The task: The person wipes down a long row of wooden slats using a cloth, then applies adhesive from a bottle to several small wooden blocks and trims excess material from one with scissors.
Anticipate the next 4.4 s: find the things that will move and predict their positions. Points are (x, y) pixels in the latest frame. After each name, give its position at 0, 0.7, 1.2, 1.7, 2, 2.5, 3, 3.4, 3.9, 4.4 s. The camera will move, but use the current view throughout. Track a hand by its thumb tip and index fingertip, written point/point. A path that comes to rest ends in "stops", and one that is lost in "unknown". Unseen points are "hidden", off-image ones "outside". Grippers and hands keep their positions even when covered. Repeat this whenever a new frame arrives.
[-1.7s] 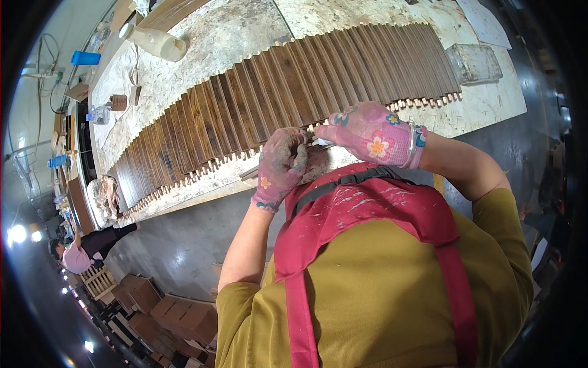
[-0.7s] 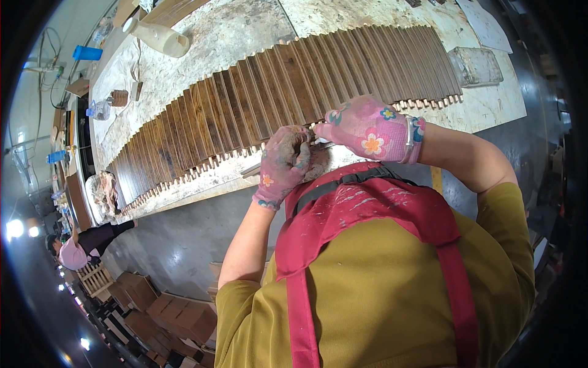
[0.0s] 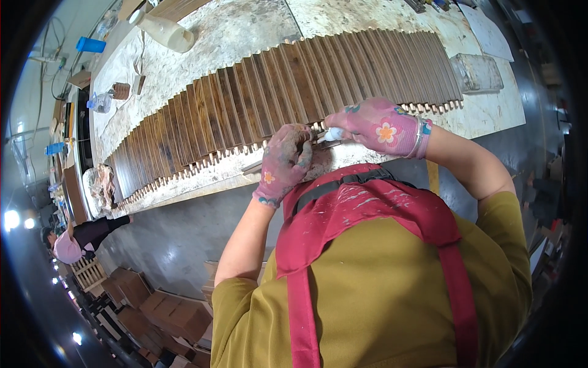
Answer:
small white glue bottle: (335, 134) (328, 137) (354, 127) (377, 124) (378, 127) (380, 128) (382, 128) (368, 97) (365, 99) (326, 113)
dark wooden slat with notched ends: (253, 168) (251, 169) (252, 168) (313, 144) (315, 143) (315, 143) (315, 143) (311, 141) (265, 183) (265, 183)
left hand: (306, 142)/(309, 136) (307, 144)/(309, 136) (307, 143)/(309, 135) (306, 144)/(308, 135) (307, 145)/(308, 136) (306, 144)/(307, 136) (306, 145)/(306, 136) (302, 145)/(300, 125) (289, 137)/(290, 122) (328, 109)/(322, 82)
right hand: (347, 134)/(329, 124) (333, 132)/(335, 127) (356, 129)/(346, 122) (390, 119)/(367, 112) (392, 123)/(369, 114) (393, 124)/(370, 117) (395, 123)/(373, 116) (383, 93)/(358, 83) (378, 94)/(357, 85) (339, 99)/(310, 95)

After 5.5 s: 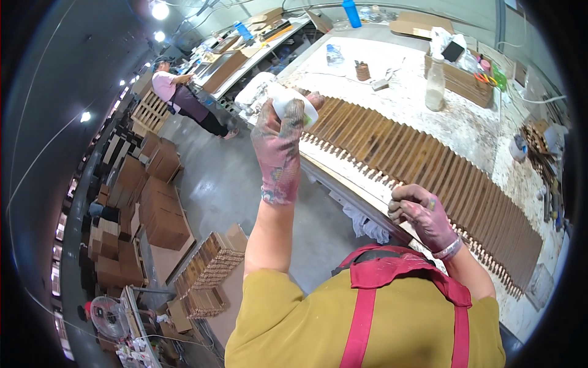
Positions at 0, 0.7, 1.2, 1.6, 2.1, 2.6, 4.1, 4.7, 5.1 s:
small white glue bottle: (294, 105) (282, 92) (283, 90) (284, 103) (308, 130) (307, 135) (399, 165) (399, 197) (393, 197)
left hand: (298, 105)/(298, 94) (281, 88)/(289, 79) (288, 90)/(290, 82) (292, 111)/(283, 93) (309, 135)/(308, 115) (309, 138)/(310, 122) (404, 176)/(399, 154) (408, 206)/(394, 187) (410, 194)/(396, 183)
right hand: (405, 202)/(395, 197) (401, 209)/(395, 204) (397, 213)/(392, 208) (385, 216)/(382, 211) (384, 225)/(382, 217) (380, 229)/(377, 220) (535, 210)/(533, 208) (512, 130)/(510, 129) (484, 77)/(485, 74)

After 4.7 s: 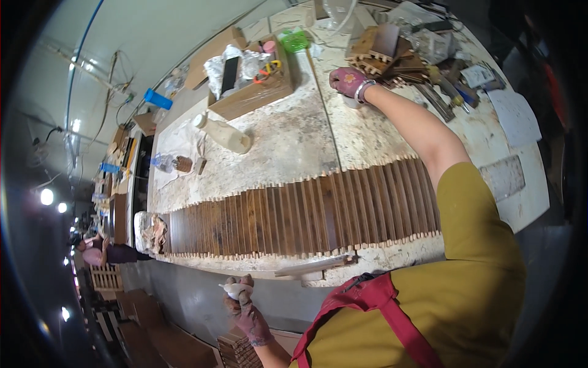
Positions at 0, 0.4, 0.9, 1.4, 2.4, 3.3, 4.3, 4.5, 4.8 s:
small white glue bottle: (236, 290) (235, 290) (224, 278) (213, 285) (165, 323) (190, 311) (195, 321) (200, 326) (207, 327)
scissors with orange and yellow handles: (266, 73) (266, 73) (269, 69) (291, 121) (194, 363) (192, 351) (192, 331) stops
left hand: (244, 294)/(232, 282) (245, 279)/(235, 273) (229, 276)/(221, 267) (226, 292)/(213, 271) (176, 347)/(165, 295) (198, 321)/(199, 303) (208, 325)/(200, 316) (205, 328)/(206, 321) (217, 329)/(206, 320)
right hand: (333, 85)/(331, 84) (270, 65)/(270, 59) (275, 62)/(272, 55) (299, 116)/(295, 108) (223, 318)/(225, 294) (224, 328)/(222, 296) (218, 324)/(204, 302) (221, 321)/(208, 306) (218, 326)/(206, 312)

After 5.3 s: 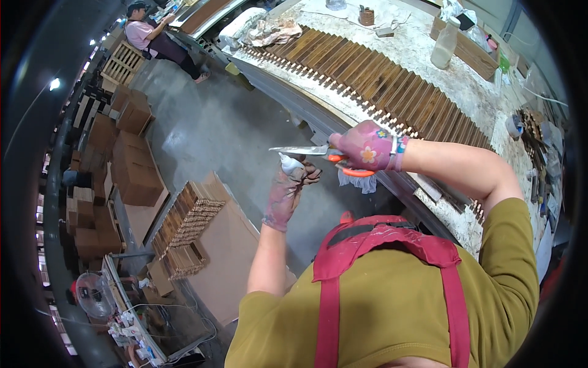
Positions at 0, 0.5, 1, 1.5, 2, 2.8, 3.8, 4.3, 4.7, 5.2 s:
small white glue bottle: (291, 166) (289, 169) (289, 166) (296, 147) (317, 139) (360, 155) (496, 224) (476, 220) (472, 215) (468, 210)
scissors with orange and yellow handles: (326, 151) (345, 146) (352, 147) (378, 137) (501, 123) hidden (513, 117) hidden hidden hidden
left hand: (303, 169)/(304, 159) (302, 169)/(298, 157) (302, 166)/(300, 152) (306, 152)/(308, 135) (328, 139)/(327, 131) (377, 155)/(368, 143) (450, 187)/(464, 181) (452, 198)/(472, 196) (444, 196)/(460, 192) (443, 197)/(460, 191)
right hand: (344, 158)/(345, 143) (369, 162)/(359, 139) (373, 168)/(364, 142) (388, 157)/(393, 137) (499, 141)/(505, 126) (480, 47)/(479, 40) (495, 222)/(497, 214) (474, 223)/(475, 213) (472, 220)/(473, 206) (470, 216)/(469, 204)

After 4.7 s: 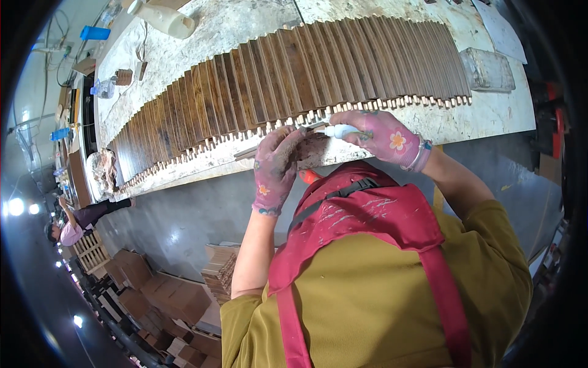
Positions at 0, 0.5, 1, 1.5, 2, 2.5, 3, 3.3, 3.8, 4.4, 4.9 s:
small white glue bottle: (341, 132) (332, 130) (330, 131) (326, 131) (318, 131) (318, 129) (322, 127) (325, 126) (323, 128) (330, 124) (332, 124)
right hand: (346, 138)/(333, 120) (338, 137)/(329, 122) (338, 135)/(328, 122) (336, 129)/(335, 124) (320, 131)/(329, 123) (327, 128)/(327, 120) (320, 133)/(318, 122) (334, 125)/(335, 120) (328, 125)/(337, 119) (337, 122)/(341, 118) (350, 122)/(335, 115)

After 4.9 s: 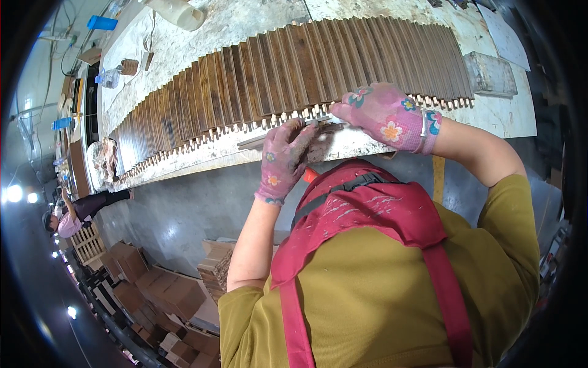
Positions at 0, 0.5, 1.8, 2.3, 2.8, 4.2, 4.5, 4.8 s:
small white glue bottle: (336, 119) (335, 118) (372, 103) outside outside hidden hidden hidden
left hand: (300, 148)/(313, 126) (300, 147)/(315, 125) (304, 145)/(321, 125) (307, 150)/(321, 126) (309, 150)/(325, 131) (311, 147)/(319, 115) (304, 144)/(295, 107) (288, 142)/(281, 117)
right hand: (354, 118)/(340, 111) (338, 118)/(353, 114) (376, 112)/(362, 85) outside outside (340, 137)/(335, 106) (331, 133)/(328, 110) (331, 135)/(327, 119)

